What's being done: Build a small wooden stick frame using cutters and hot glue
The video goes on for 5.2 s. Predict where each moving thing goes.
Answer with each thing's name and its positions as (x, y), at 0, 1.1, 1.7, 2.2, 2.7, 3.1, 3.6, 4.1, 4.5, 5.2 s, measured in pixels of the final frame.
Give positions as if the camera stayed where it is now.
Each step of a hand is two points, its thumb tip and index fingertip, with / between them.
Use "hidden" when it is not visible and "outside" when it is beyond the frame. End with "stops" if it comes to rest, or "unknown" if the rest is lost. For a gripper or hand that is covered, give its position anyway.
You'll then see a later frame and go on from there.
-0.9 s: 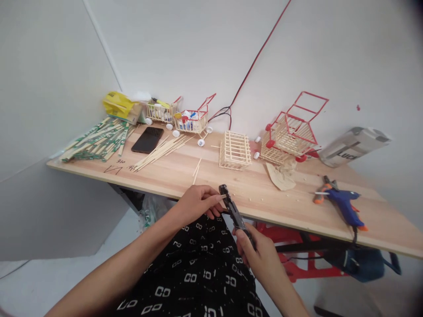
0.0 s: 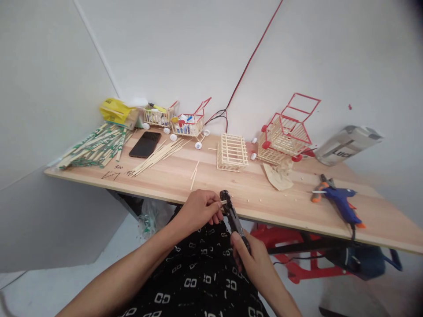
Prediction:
black cutters: (235, 222) (251, 224) (271, 243) (270, 250) (267, 245) (268, 249) (266, 247) (262, 246) (260, 244) (280, 248)
short wooden stick piece: (223, 203) (242, 205) (264, 223) (264, 229) (262, 226) (263, 229) (261, 227) (258, 227) (253, 226) (256, 219)
short wooden stick piece: (223, 202) (243, 204) (264, 221) (265, 228) (263, 225) (264, 228) (262, 226) (259, 226) (254, 225) (257, 217)
left hand: (222, 205)/(224, 212) (239, 207)/(242, 215) (260, 225)/(262, 232) (262, 231)/(262, 239) (258, 228)/(260, 240) (260, 231)/(261, 243) (257, 230)/(259, 243) (255, 229)/(256, 241) (251, 228)/(252, 240) (258, 221)/(255, 226)
right hand: (232, 233)/(230, 245) (245, 234)/(246, 252) (260, 254)/(261, 273) (260, 257)/(260, 277) (259, 255)/(257, 267) (259, 258)/(255, 267) (257, 256)/(253, 267) unknown

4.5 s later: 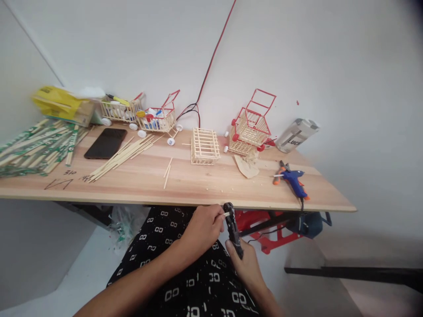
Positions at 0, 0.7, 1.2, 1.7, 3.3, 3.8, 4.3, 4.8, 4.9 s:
black cutters: (233, 231) (249, 231) (246, 200) (231, 192) hidden hidden (311, 183) stops
short wooden stick piece: (226, 215) (227, 209) (220, 207) (209, 212) (155, 168) (144, 161) (178, 187) (194, 205) (193, 206)
short wooden stick piece: (226, 214) (227, 207) (219, 205) (208, 209) (158, 170) stops
left hand: (224, 218)/(225, 229) (229, 210)/(227, 215) (222, 210)/(219, 218) (210, 203)/(213, 218) (155, 170)/(156, 172) (147, 163)/(149, 162) (180, 181)/(182, 186) (196, 204)/(193, 205) (196, 205)/(193, 206)
right hand: (227, 241)/(226, 248) (240, 237)/(242, 258) (227, 208)/(226, 212) (211, 202)/(216, 212) unknown

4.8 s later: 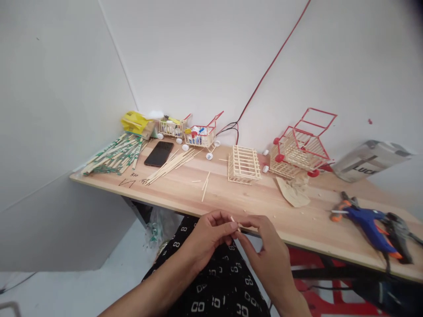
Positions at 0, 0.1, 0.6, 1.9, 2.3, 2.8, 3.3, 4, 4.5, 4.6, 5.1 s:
short wooden stick piece: (235, 225) (234, 225) (237, 228) (283, 211) (277, 207) (249, 195) (235, 208) (246, 214) (255, 219) (259, 229) (247, 218)
left hand: (239, 224)/(234, 225) (239, 225)/(234, 226) (236, 225)/(232, 227) (229, 204)/(225, 215) (229, 205)/(228, 214) (256, 195)/(252, 194) (237, 209)/(239, 207) (248, 226)/(250, 229) (256, 221)/(254, 230) (260, 226)/(256, 236) (248, 219)/(250, 228)
right hand: (240, 230)/(241, 224) (240, 230)/(240, 227) (244, 231)/(243, 231) (290, 212)/(282, 220) (284, 209)/(280, 216) (254, 196)/(251, 200) (250, 212)/(248, 207) (253, 224)/(250, 227) (258, 229)/(255, 221) (254, 231)/(248, 217) (254, 229)/(252, 217)

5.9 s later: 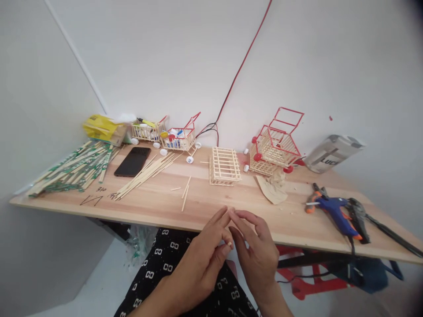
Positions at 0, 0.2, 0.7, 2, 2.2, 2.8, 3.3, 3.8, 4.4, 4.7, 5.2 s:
short wooden stick piece: (231, 246) (233, 248) (237, 257) (234, 232) (234, 229) (254, 256) (244, 248) (234, 246) (235, 241) (244, 236) (253, 248)
left hand: (228, 249)/(235, 252) (232, 253)/(240, 258) (233, 260)/(240, 267) (227, 226)/(230, 232) (233, 230)/(235, 238) (258, 256)/(255, 262) (245, 251)/(249, 251) (233, 248)/(238, 250) (231, 241)/(240, 242) (244, 235)/(241, 230) (258, 245)/(245, 244)
right hand: (236, 228)/(230, 213) (235, 234)/(229, 218) (237, 229)/(230, 216) (237, 229)/(231, 228) (241, 229)/(235, 228) (276, 224)/(273, 238) (264, 221)/(257, 221) (249, 212)/(247, 214) (283, 218)/(275, 214) (261, 241)/(258, 244) (249, 247)/(249, 247)

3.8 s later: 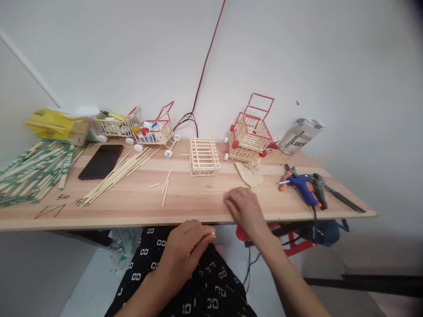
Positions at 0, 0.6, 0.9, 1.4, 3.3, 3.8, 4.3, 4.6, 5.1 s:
short wooden stick piece: (213, 233) (214, 229) (222, 223) (230, 232) (143, 187) (141, 188) (158, 189) (174, 198) (186, 206)
blue hot glue gun: (301, 185) (301, 185) (301, 185) (301, 185) hidden hidden (302, 186) (246, 209) (233, 227)
left hand: (212, 235)/(217, 236) (210, 229)/(219, 228) (222, 222)/(219, 217) (234, 229)/(223, 229) (146, 189)/(142, 190) (144, 191)/(141, 189) (157, 192)/(160, 192) (175, 200)/(175, 199) (187, 209)/(185, 208)
right hand: (230, 199)/(228, 201) (258, 200)/(252, 197) (238, 224)/(236, 227) (227, 232)/(227, 232) unknown

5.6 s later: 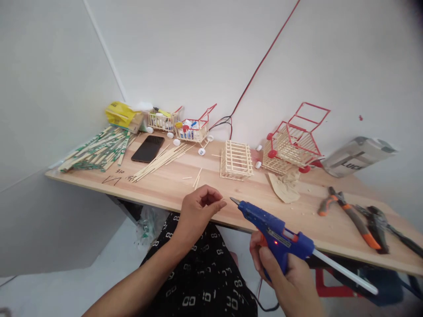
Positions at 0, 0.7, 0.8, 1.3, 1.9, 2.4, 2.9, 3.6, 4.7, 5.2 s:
right hand: (259, 242)/(252, 245) (254, 241)/(251, 247) (253, 241)/(251, 247) (253, 240)/(251, 247) (253, 242)/(251, 247) stops

